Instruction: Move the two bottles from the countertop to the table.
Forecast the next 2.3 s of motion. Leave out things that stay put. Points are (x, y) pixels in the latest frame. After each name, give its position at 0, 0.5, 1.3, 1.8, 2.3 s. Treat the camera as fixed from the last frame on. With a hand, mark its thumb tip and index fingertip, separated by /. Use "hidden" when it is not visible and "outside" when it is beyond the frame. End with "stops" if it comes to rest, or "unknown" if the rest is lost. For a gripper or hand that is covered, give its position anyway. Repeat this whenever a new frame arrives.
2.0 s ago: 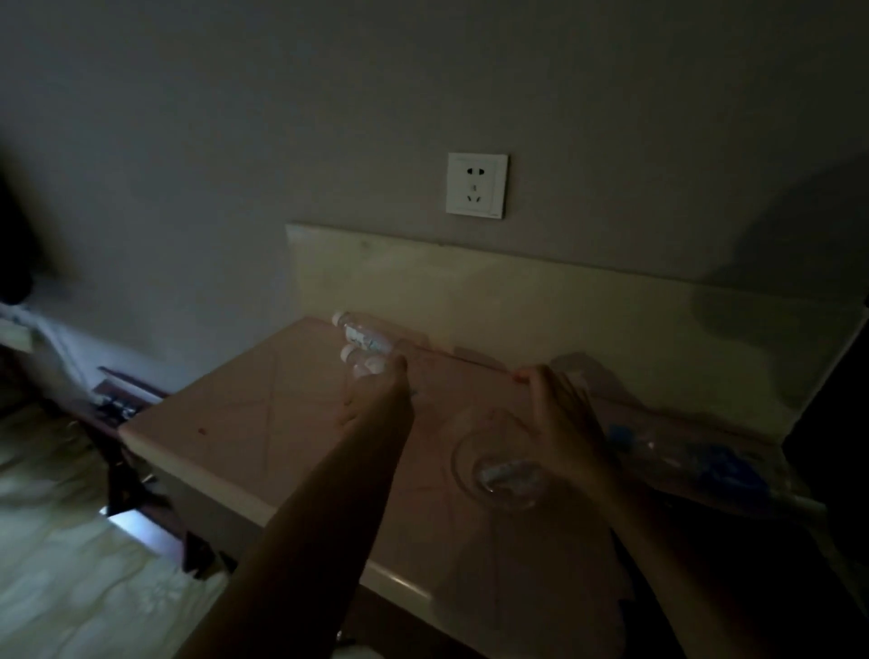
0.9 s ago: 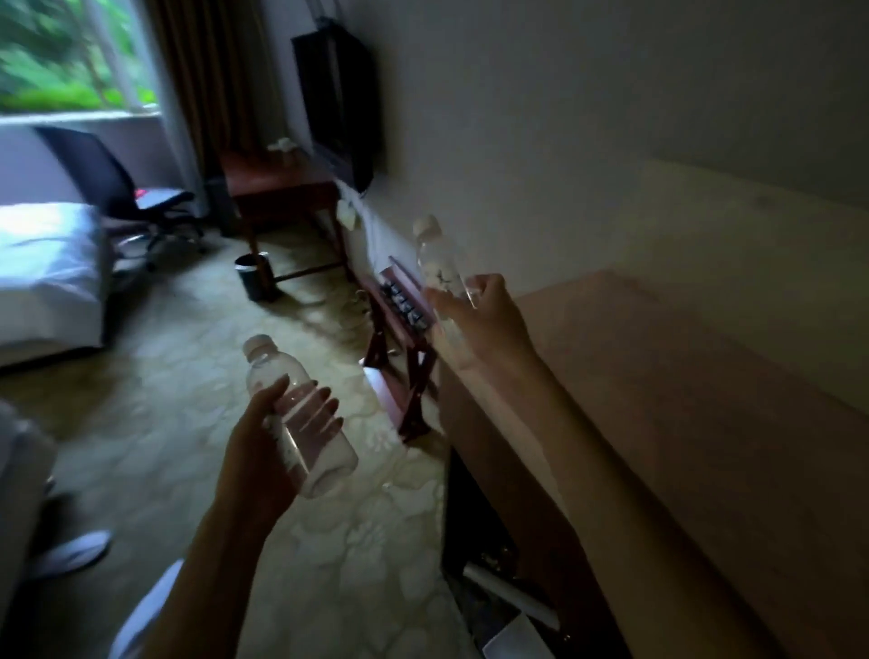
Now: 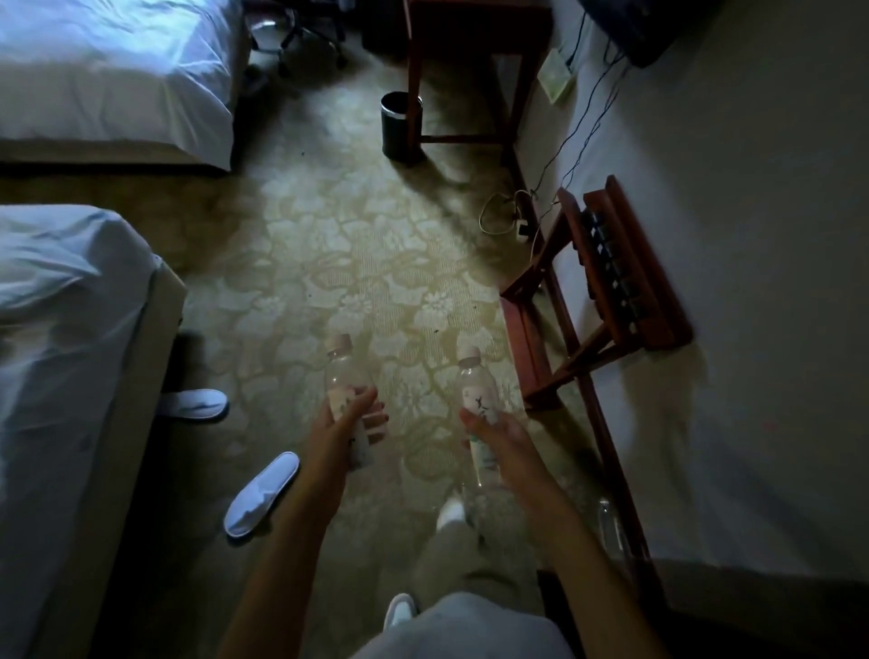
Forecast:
small clear bottle with white cap: (348, 404) (318, 150) outside outside outside
small clear bottle with white cap: (481, 414) (408, 150) outside outside outside
left hand: (377, 392)/(373, 390) (339, 138)/(331, 155) outside outside outside
right hand: (459, 414)/(466, 414) (390, 139)/(401, 159) outside outside outside

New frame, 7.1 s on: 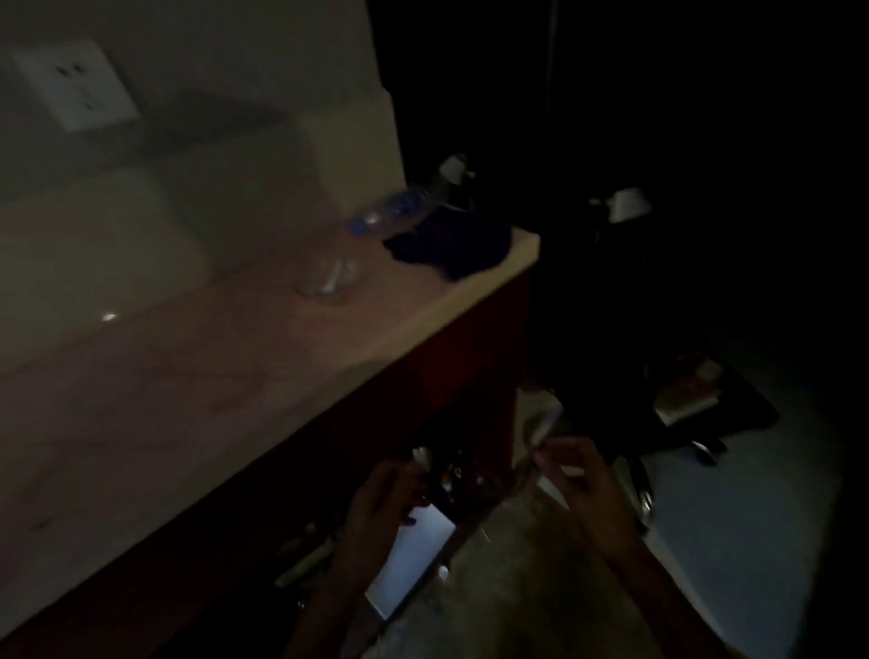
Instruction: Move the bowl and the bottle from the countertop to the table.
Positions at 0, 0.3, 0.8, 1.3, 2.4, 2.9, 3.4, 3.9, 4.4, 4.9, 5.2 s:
clear glass bowl: (330, 279) (330, 279) (330, 279) (326, 289) outside hidden hidden hidden hidden hidden hidden
tall clear bottle with blue cap: (394, 212) (394, 212) (408, 203) (388, 214) outside hidden hidden hidden hidden hidden hidden
left hand: (411, 472)/(422, 479) (335, 318)/(340, 328) (319, 268)/(343, 293) (347, 279)/(318, 314) outside unknown
right hand: (531, 460)/(546, 450) (444, 278)/(453, 263) (397, 219)/(400, 192) (392, 233)/(378, 203) outside unknown

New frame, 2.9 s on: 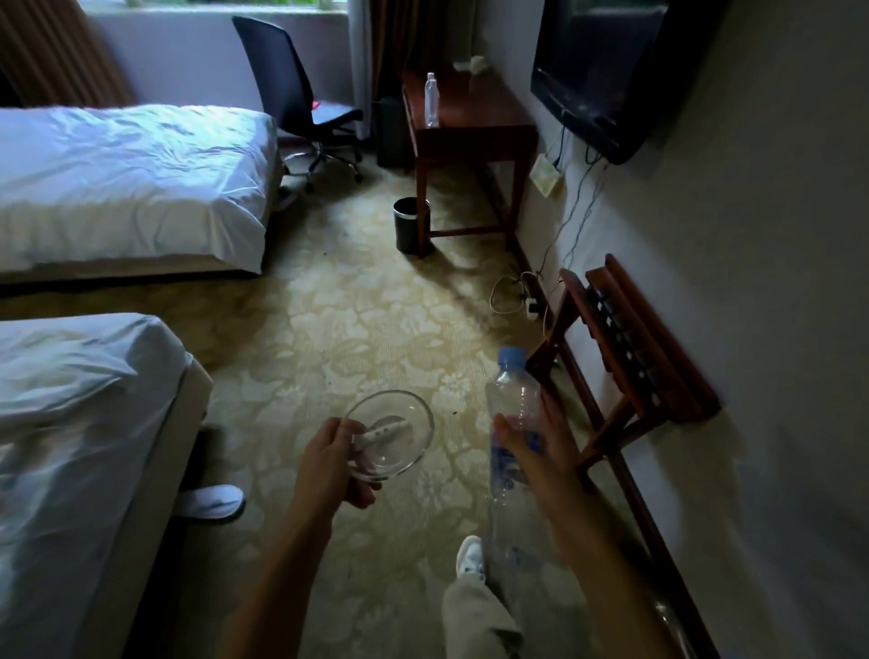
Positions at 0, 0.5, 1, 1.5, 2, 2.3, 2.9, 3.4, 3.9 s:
clear glass bowl: (387, 435) (370, 230) (345, 132) (346, 96) (361, 81) (384, 74) (422, 93) (425, 100) (426, 103)
tall clear bottle with blue cap: (519, 455) (439, 225) (401, 133) (385, 96) (394, 87) (408, 74) (430, 77) (431, 88) (432, 90)
left hand: (351, 425)/(367, 434) (344, 221)/(356, 228) (328, 121)/(337, 130) (333, 89)/(339, 92) (353, 74)/(357, 79) (378, 66)/(381, 71) (422, 84)/(421, 91) (425, 92)/(427, 96) (427, 94)/(423, 106)
right hand: (490, 418)/(502, 414) (425, 207)/(430, 211) (387, 121)/(398, 125) (375, 87)/(385, 89) (385, 78)/(396, 82) (399, 67)/(413, 70) (424, 73)/(436, 69) (424, 85)/(432, 84) (420, 91)/(430, 94)

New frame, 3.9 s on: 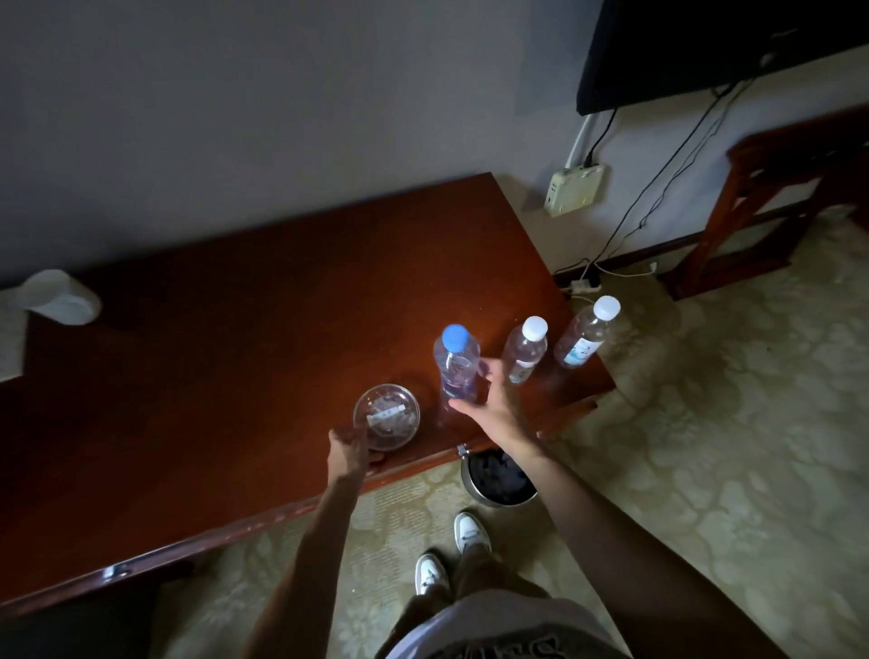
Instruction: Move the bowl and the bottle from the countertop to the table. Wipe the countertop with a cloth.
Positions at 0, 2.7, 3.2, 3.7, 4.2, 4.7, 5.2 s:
right hand: (450, 407)/(477, 367) outside outside outside outside outside outside

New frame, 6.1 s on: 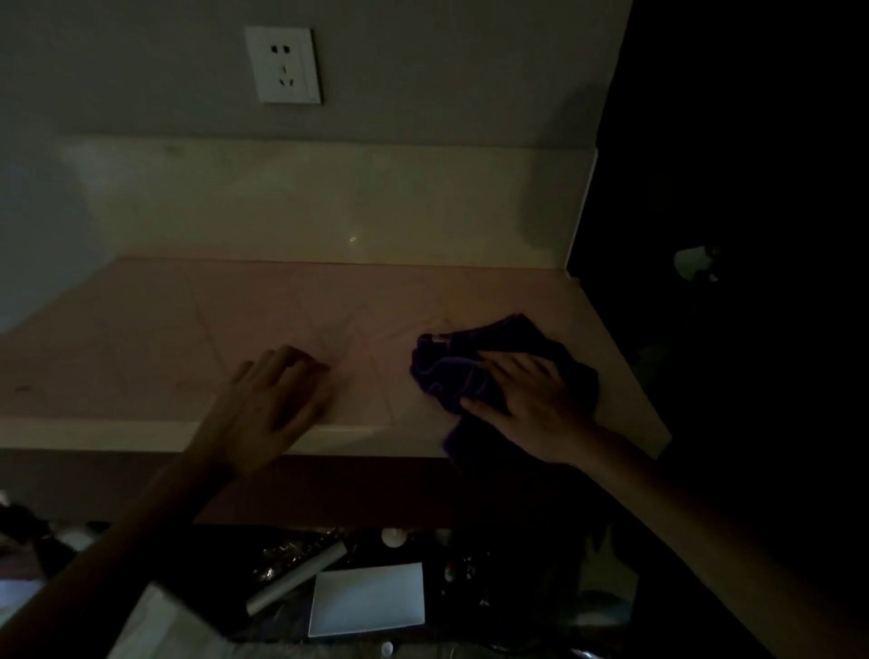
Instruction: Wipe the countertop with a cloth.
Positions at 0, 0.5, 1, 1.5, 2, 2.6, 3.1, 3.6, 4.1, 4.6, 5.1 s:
dark purple cloth: (500, 387) (417, 279) (390, 386) (333, 277) (290, 384) (269, 277) (187, 377) (203, 277) (78, 375) (127, 273) outside
left hand: (322, 396)/(323, 376) (311, 397)/(311, 370) (259, 390)/(259, 366) (227, 389)/(233, 365) (159, 383)/(176, 363) (114, 388)/(143, 361) (28, 387)/(57, 364) (8, 377)/(36, 361) outside outside outside
right hand: (465, 397)/(465, 362) (385, 284)/(404, 268) (345, 400)/(360, 363) (295, 284)/(317, 265) (239, 405)/(263, 369) (226, 283)/(254, 266) (116, 394)/(171, 360) (156, 281)/(193, 266) (1, 397)/(51, 363) (75, 280)/(112, 262) outside

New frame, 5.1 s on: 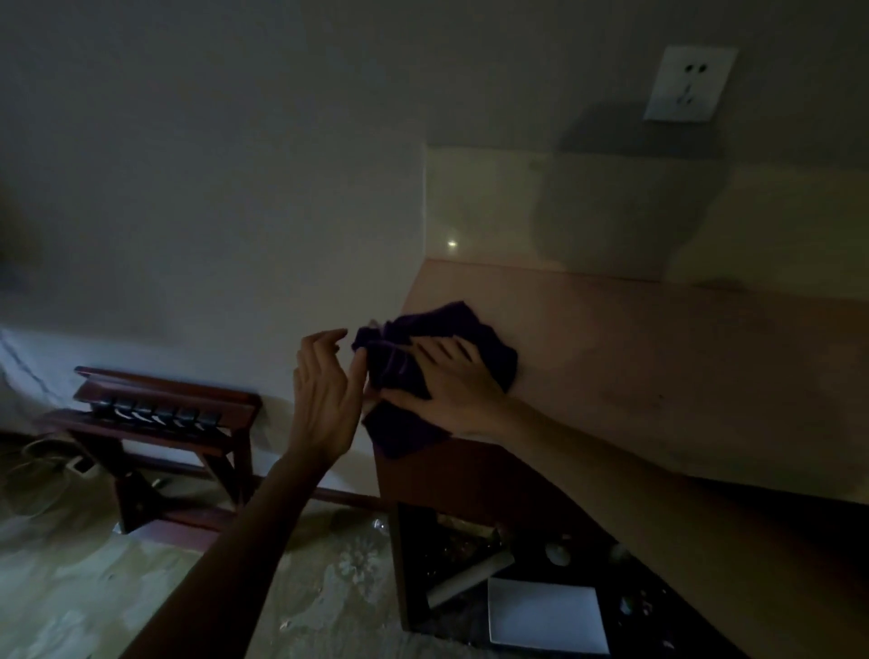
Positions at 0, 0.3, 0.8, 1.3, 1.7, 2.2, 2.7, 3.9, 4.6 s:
dark purple cloth: (429, 370) (426, 356) (450, 284) (709, 308) outside outside (580, 306) outside outside
left hand: (363, 351)/(351, 336) (358, 347)/(349, 339) (543, 368)/(533, 352) (709, 405)/(695, 388) (705, 415)/(685, 392) (667, 422)/(652, 386) (627, 412)/(620, 375) (640, 404)/(632, 368) (629, 404)/(610, 385)
right hand: (385, 390)/(397, 345) (388, 362)/(396, 329) (424, 292)/(431, 274) (696, 314)/(689, 289) outside outside/(855, 331) (564, 321)/(549, 292) (868, 363)/(832, 331) outside

